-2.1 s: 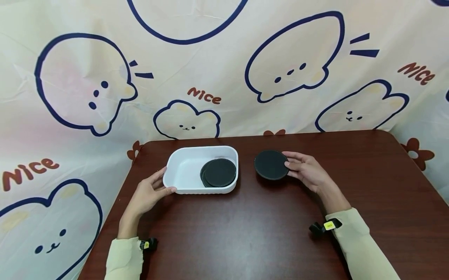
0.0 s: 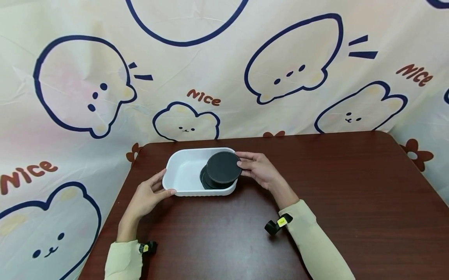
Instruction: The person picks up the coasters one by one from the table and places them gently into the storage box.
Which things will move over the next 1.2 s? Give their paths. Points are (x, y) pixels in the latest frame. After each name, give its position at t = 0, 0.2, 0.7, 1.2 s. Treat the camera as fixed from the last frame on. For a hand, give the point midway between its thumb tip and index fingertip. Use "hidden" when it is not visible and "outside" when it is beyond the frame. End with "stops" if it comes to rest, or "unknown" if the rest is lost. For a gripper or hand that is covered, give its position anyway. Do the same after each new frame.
right hand: (232, 158) (227, 158) (224, 159) (221, 160)

